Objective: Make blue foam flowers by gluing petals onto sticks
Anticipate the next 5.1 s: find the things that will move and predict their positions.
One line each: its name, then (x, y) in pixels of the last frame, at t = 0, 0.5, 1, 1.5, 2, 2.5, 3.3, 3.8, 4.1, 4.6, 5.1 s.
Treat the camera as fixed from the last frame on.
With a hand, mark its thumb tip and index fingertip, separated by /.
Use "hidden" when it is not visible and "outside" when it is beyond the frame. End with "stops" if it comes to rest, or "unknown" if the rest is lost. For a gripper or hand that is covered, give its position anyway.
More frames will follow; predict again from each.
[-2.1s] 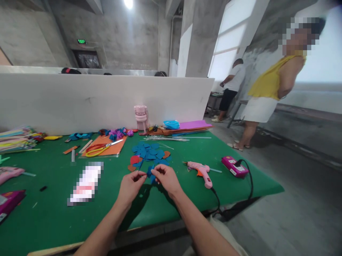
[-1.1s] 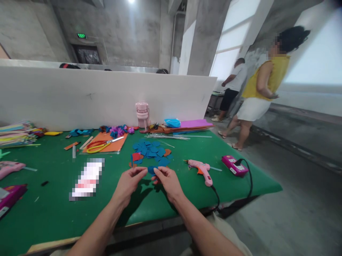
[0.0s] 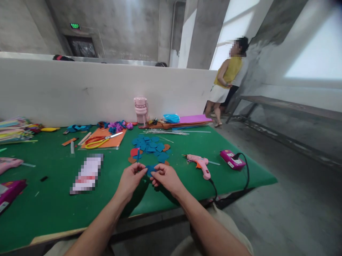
pink hot glue gun: (199, 163) (201, 163) (189, 156) (169, 171) (165, 177) (163, 178) (161, 179) stops
thin stick with blue foam bud: (138, 161) (145, 167) (145, 169) (145, 169) stops
blue foam petal: (150, 171) (152, 184) (149, 185) stops
left hand: (149, 168)/(146, 169) (153, 179)/(150, 181) (150, 182)/(149, 184) (149, 181)/(147, 184) stops
right hand: (153, 170)/(155, 170) (203, 165)/(209, 169) (192, 167)/(192, 164) (174, 180)/(171, 173) (169, 185)/(168, 182) (168, 187)/(165, 183) (166, 187)/(166, 188) stops

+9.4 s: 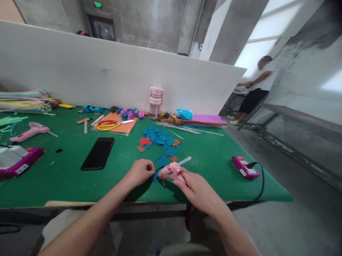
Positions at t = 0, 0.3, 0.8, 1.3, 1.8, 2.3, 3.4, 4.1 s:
right hand: (177, 179)/(173, 177) (178, 179)/(174, 176) (179, 178)/(175, 174) (178, 179)/(173, 174) (175, 181)/(171, 177) (177, 180)/(173, 177) (176, 180)/(173, 177) (181, 177)/(178, 171)

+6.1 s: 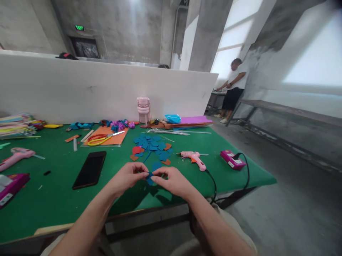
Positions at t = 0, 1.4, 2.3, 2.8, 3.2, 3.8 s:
thin stick with blue foam bud: (144, 161) (156, 163) stops
blue foam petal: (150, 178) (161, 155) stops
left hand: (150, 174)/(148, 176) (157, 165)/(160, 170) (157, 167)/(161, 169) stops
right hand: (155, 177)/(152, 178) (166, 155)/(163, 162) stops

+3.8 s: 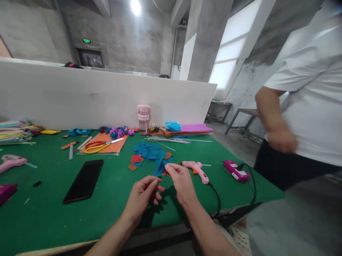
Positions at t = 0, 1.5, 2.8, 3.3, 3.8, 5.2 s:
thin stick with blue foam bud: (158, 175) (155, 174) (169, 171) (173, 170) (151, 186) (146, 179)
blue foam petal: (161, 166) (157, 165) (172, 158) (175, 157) (150, 171) (145, 170)
left hand: (159, 180)/(162, 182) (157, 179)/(161, 181) (157, 181)/(160, 174) (145, 160)/(147, 152) (148, 175)/(151, 172) (146, 175)/(146, 177)
right hand: (167, 165)/(163, 172) (158, 172)/(156, 168) (170, 166)/(169, 162) (175, 164)/(173, 161) (150, 179)/(148, 176) (146, 177)/(149, 177)

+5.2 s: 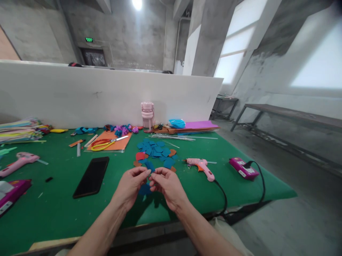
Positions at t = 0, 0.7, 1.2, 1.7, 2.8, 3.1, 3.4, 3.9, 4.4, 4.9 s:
blue foam petal: (150, 167) (150, 167) (149, 166) (149, 166) (143, 163) (145, 164) (144, 164) (142, 164) (151, 164) (154, 163)
left hand: (151, 172)/(151, 174) (152, 171)/(152, 174) (151, 171)/(151, 174) (151, 170)/(151, 175) (148, 167)/(146, 172) (147, 167)/(147, 170) (149, 169)/(149, 171) (149, 171)/(145, 176) (147, 170)/(149, 164) (151, 171)/(152, 174)
right hand: (151, 174)/(154, 174) (153, 172)/(154, 174) (152, 172)/(154, 174) (152, 172)/(153, 174) (149, 177)/(148, 178) (150, 176)/(149, 178) (149, 178)/(147, 180) (148, 179)/(147, 180) (154, 174)/(153, 176) (156, 172)/(155, 175)

